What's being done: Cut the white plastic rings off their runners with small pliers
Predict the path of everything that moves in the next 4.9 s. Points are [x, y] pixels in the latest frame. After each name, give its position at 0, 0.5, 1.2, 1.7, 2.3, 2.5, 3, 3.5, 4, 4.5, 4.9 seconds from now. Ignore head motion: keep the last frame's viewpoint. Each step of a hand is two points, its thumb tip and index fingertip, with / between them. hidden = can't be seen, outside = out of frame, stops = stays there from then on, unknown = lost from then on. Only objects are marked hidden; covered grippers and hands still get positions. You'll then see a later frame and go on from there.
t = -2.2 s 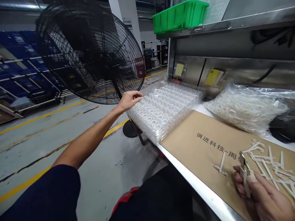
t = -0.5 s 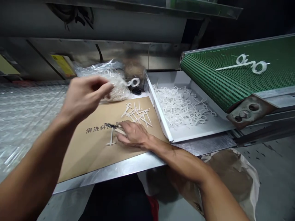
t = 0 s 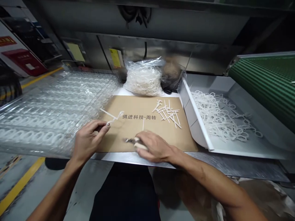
small pliers: [136, 143] [152, 122] [144, 133] [141, 137] [141, 137] [142, 137] [142, 137] [143, 137] [142, 136] [143, 136] [151, 133]
white plastic runner: [111, 115] [135, 127] [136, 122] [147, 125] [151, 129] [152, 129] [152, 129] [151, 125] [178, 126] stops
white plastic ring: [109, 124] [127, 131] [123, 128] [126, 131] [128, 132] [128, 132] [128, 131] [128, 131] [126, 130] [127, 130] [125, 132]
white plastic ring: [121, 114] [141, 124] [142, 117] [151, 122] [154, 123] [154, 124] [154, 124] [158, 120] [180, 131] stops
left hand: [110, 127]/[110, 127] [127, 134]/[128, 132] [125, 129]/[124, 125] [129, 134]/[127, 126] [131, 135]/[129, 127] [131, 135]/[129, 127] [132, 135]/[130, 127] [132, 135]/[130, 127] [131, 134]/[127, 127] [132, 135]/[128, 127] [129, 136]/[127, 128]
right hand: [138, 150]/[137, 144] [151, 128]/[151, 121] [145, 135]/[142, 137] [141, 139]/[140, 145] [141, 139]/[141, 146] [141, 139]/[141, 145] [142, 139]/[142, 146] [142, 138]/[144, 148] [142, 138]/[142, 146] [143, 138]/[146, 146] [149, 136]/[149, 136]

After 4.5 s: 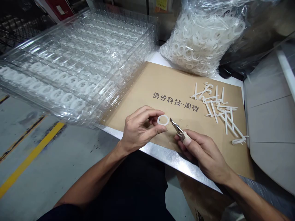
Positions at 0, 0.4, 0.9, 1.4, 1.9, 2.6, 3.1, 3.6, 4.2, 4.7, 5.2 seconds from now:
small pliers: [180, 132] [192, 131] [186, 126] [176, 135] [164, 146] [163, 146] [172, 135] [187, 126] [188, 129] stops
white plastic runner: [239, 135] [239, 135] [239, 135] [239, 135] [250, 139] [191, 109] [175, 105] [184, 103] [194, 107] [196, 110] [197, 112]
white plastic ring: [163, 120] [163, 124] [4, 33] outside hidden hidden hidden hidden hidden hidden hidden
white plastic ring: [237, 142] [237, 142] [237, 139] [236, 137] [235, 135] [181, 107] [163, 106] [168, 107] [171, 113] stops
left hand: [169, 130]/[164, 115] [169, 132]/[166, 119] [9, 49]/[19, 38] outside/[14, 42] [251, 141]/[240, 136] [191, 114]/[184, 112] [168, 109]/[166, 103] [171, 111]/[174, 102] [177, 117]/[178, 106] [176, 118]/[179, 107] [177, 118]/[179, 108]
right hand: [182, 136]/[180, 147] [190, 136]/[184, 133] [185, 136]/[184, 125] unknown

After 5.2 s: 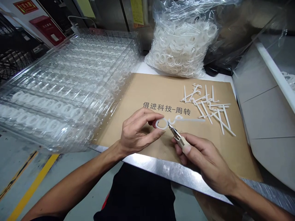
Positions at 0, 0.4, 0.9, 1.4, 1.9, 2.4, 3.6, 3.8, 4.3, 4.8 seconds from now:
small pliers: [179, 138] [180, 137] [180, 138] [180, 137] [179, 137] [177, 134] [173, 133] [173, 135] [177, 129] [177, 129]
white plastic runner: [183, 120] [183, 120] [184, 120] [184, 120] [183, 121] [220, 151] [220, 151] [220, 151] [220, 151] hidden
white plastic ring: [161, 124] [162, 124] [162, 125] [162, 125] [162, 125] [161, 124] [164, 131] [168, 138] [176, 143] [177, 144]
left hand: [165, 128]/[165, 119] [165, 128]/[165, 118] [166, 128]/[165, 119] [166, 130]/[165, 119] [167, 131]/[166, 119] [165, 131]/[164, 118] [171, 139]/[165, 124] [175, 146]/[169, 131] [176, 150]/[175, 140] [180, 159]/[174, 138]
right hand: [181, 142]/[176, 151] [181, 143]/[175, 151] [181, 143]/[174, 149] [181, 143]/[173, 149] [181, 141]/[176, 153] [180, 140]/[175, 152] [174, 145]/[176, 122] [178, 148]/[171, 131] [175, 146]/[177, 138] [178, 151]/[180, 140]

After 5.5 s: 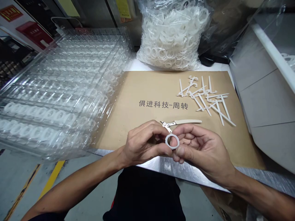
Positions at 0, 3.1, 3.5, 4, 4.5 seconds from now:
small pliers: [174, 125] [170, 130] [168, 125] stops
right hand: [172, 150]/[174, 137] [174, 141]/[170, 132] [166, 147]/[165, 127] [172, 140]/[172, 123] [174, 142]/[179, 121]

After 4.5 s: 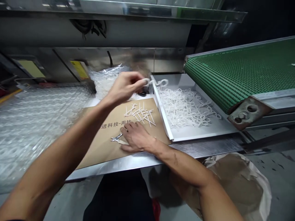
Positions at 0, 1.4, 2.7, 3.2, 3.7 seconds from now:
small pliers: [118, 139] [112, 142] [114, 145] stops
white plastic runner: [155, 83] [101, 128] [108, 134] stops
white plastic ring: [146, 82] [89, 140] [91, 143] stops
white plastic ring: [164, 82] [104, 123] [106, 130] stops
left hand: [144, 82]/[144, 87] [90, 141]/[90, 136] [96, 146]/[91, 139] stops
right hand: [119, 146]/[123, 132] [108, 146]/[108, 150] [110, 146]/[113, 154] stops

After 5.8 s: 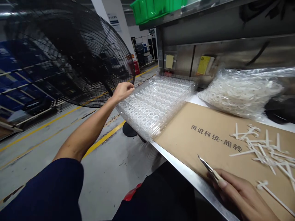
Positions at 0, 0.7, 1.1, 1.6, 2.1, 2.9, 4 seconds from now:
small pliers: [213, 173] [199, 189] [201, 189] [203, 187] [204, 186] [222, 161] [224, 163]
white plastic runner: [244, 152] [274, 154] [249, 150] [212, 139] [209, 148] [218, 141] [225, 148]
white plastic ring: hidden hidden [232, 134] [201, 129] [199, 140] [204, 141] [206, 145]
left hand: [134, 90]/[135, 89] [272, 157]/[275, 159] [236, 135]/[229, 136] [205, 131]/[204, 129] [199, 141]/[199, 138] [207, 145]/[204, 139] [211, 150]/[208, 143]
right hand: [215, 179]/[208, 180] [207, 204]/[206, 193] [208, 204]/[206, 191] [211, 202]/[206, 189] [212, 202]/[206, 186] [226, 168]/[222, 176] [228, 168]/[224, 178]

